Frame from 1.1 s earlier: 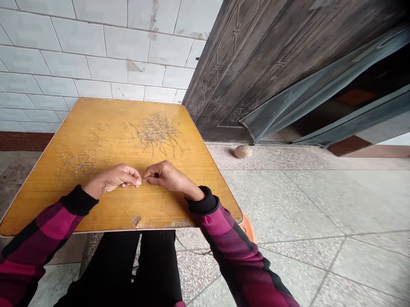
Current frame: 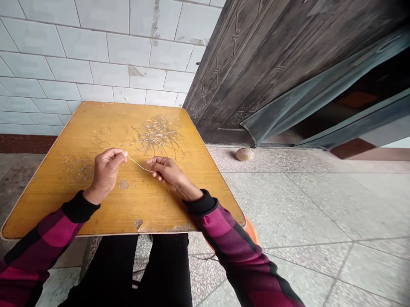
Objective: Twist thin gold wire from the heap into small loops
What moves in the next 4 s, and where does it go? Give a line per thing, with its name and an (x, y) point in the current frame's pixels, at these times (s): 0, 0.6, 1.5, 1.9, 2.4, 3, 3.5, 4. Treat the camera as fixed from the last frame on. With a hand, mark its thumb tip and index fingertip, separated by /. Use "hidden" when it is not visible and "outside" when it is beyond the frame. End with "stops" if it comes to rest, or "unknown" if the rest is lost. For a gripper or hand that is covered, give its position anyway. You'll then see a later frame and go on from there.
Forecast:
thin gold wire: (140, 166) (139, 162) (126, 158) (146, 169) (143, 166) (142, 184) (146, 181) (145, 181)
left hand: (127, 154)/(126, 160) (135, 160)/(135, 166) (110, 140)/(110, 146) (135, 155)/(132, 159) (140, 161)/(140, 163) (143, 181)/(142, 185) (144, 175)/(142, 182) (141, 168)/(140, 174)
right hand: (149, 165)/(147, 164) (141, 168)/(138, 165) (130, 172)/(130, 178) (156, 153)/(154, 156) (147, 171)/(146, 174) (150, 183)/(148, 186) (148, 181)/(148, 184) (143, 178)/(144, 177)

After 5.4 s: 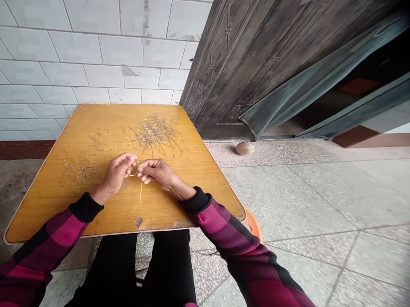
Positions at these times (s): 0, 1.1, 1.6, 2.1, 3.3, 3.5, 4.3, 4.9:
thin gold wire: (139, 174) (137, 171) (133, 166) (143, 170) (145, 174) (147, 172) stops
left hand: (134, 157)/(136, 161) (135, 158)/(133, 164) (137, 161)/(135, 165) (137, 162)/(135, 167) (138, 162)/(136, 168) (137, 161)/(136, 166) (144, 172)/(141, 153) (140, 172)/(141, 165)
right hand: (137, 169)/(138, 171) (142, 165)/(140, 167) (142, 165)/(141, 165) (143, 167)/(143, 167) (141, 164)/(142, 163) (142, 162)/(143, 161) stops

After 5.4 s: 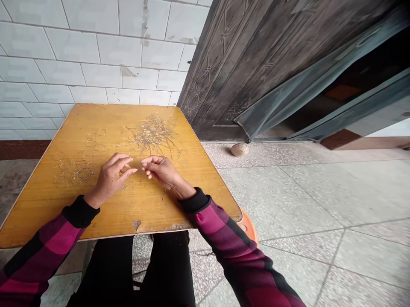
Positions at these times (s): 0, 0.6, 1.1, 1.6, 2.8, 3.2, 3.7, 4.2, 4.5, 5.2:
thin gold wire: (142, 169) (142, 176) (142, 178) (142, 178) (142, 180) (142, 180) (144, 179) (140, 167) (143, 165) (151, 170)
left hand: (135, 169)/(136, 163) (136, 170)/(139, 167) (136, 169)/(138, 165) (136, 169)/(138, 166) (132, 164)/(133, 170) (131, 164)/(132, 171) (134, 166)/(133, 165) (142, 178)/(144, 181) (145, 182)/(144, 187) (152, 194)/(149, 198)
right hand: (142, 163)/(142, 164) (138, 163)/(141, 168) (140, 163)/(141, 167) (140, 165)/(140, 169) (136, 171)/(136, 173) (137, 170)/(137, 172) (141, 165)/(141, 166) (143, 158)/(144, 162) (145, 157)/(146, 160) (155, 150)/(155, 151)

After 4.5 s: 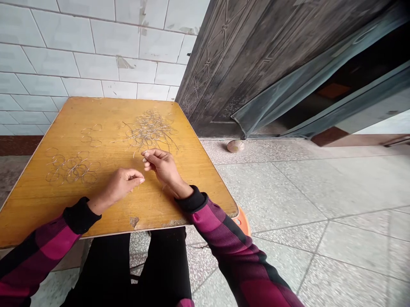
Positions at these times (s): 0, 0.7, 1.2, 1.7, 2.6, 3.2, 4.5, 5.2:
thin gold wire: (140, 162) (149, 167) (147, 176) (146, 175) hidden hidden hidden hidden
thin gold wire: (91, 136) (91, 136) (91, 136) (91, 136) (91, 136) (91, 136) (130, 147) (132, 156)
left hand: (142, 179)/(141, 184) (150, 191)/(147, 195) (139, 195)/(136, 199) (126, 165)/(126, 168) (117, 157)/(118, 160) (83, 156)/(83, 159) (112, 139)/(111, 140) (122, 153)/(120, 153)
right hand: (143, 153)/(143, 156) (153, 146)/(153, 147) (141, 168)/(147, 172) (149, 163)/(147, 163) (141, 198)/(138, 175) (157, 151)/(152, 150) (148, 147)/(142, 149) (141, 159)/(138, 160)

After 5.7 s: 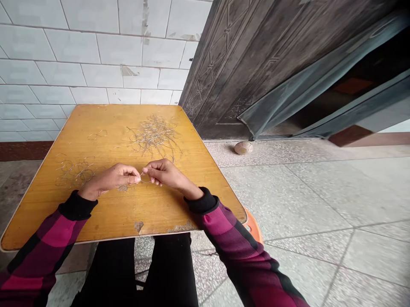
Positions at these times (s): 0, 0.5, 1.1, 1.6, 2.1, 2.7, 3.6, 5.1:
thin gold wire: (141, 177) (142, 174) (135, 168) (128, 155) (139, 168) (137, 174) (132, 164) (142, 171)
left hand: (140, 181)/(140, 183) (142, 180)/(139, 183) (129, 159)/(127, 163) (111, 147)/(110, 152) (137, 164)/(137, 168) (138, 171)/(135, 177) (125, 154)/(123, 162) (137, 170)/(137, 164)
right hand: (141, 170)/(146, 178) (142, 170)/(146, 177) (137, 170)/(136, 168) (146, 163)/(145, 160) (142, 169)/(140, 169) (141, 173)/(141, 175) (138, 173)/(139, 176) (141, 168)/(144, 167)

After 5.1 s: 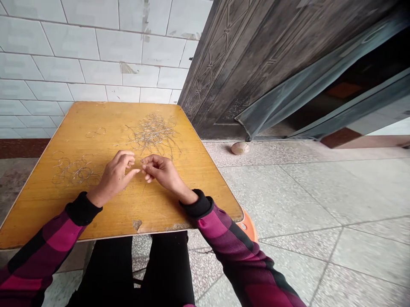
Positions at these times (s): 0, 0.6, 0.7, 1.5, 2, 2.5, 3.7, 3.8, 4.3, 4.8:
thin gold wire: (142, 170) (142, 169) (142, 169) (143, 176) (141, 177) (139, 169) (140, 178) (140, 179) (139, 176) (144, 177)
left hand: (136, 168)/(136, 163) (138, 168)/(142, 164) (138, 169)/(141, 164) (136, 166)/(133, 172) (137, 163)/(134, 171) (138, 162)/(134, 168) (137, 163)/(135, 168) (137, 162)/(135, 168) (135, 160)/(133, 164) (137, 163)/(135, 165)
right hand: (141, 166)/(143, 165) (140, 164)/(139, 169) (140, 164)/(140, 172) (140, 169)/(145, 178) (140, 169)/(144, 178) (141, 167)/(144, 176) (139, 167)/(141, 169) (140, 167)/(140, 168) (138, 170)/(140, 167) (140, 165)/(144, 168)

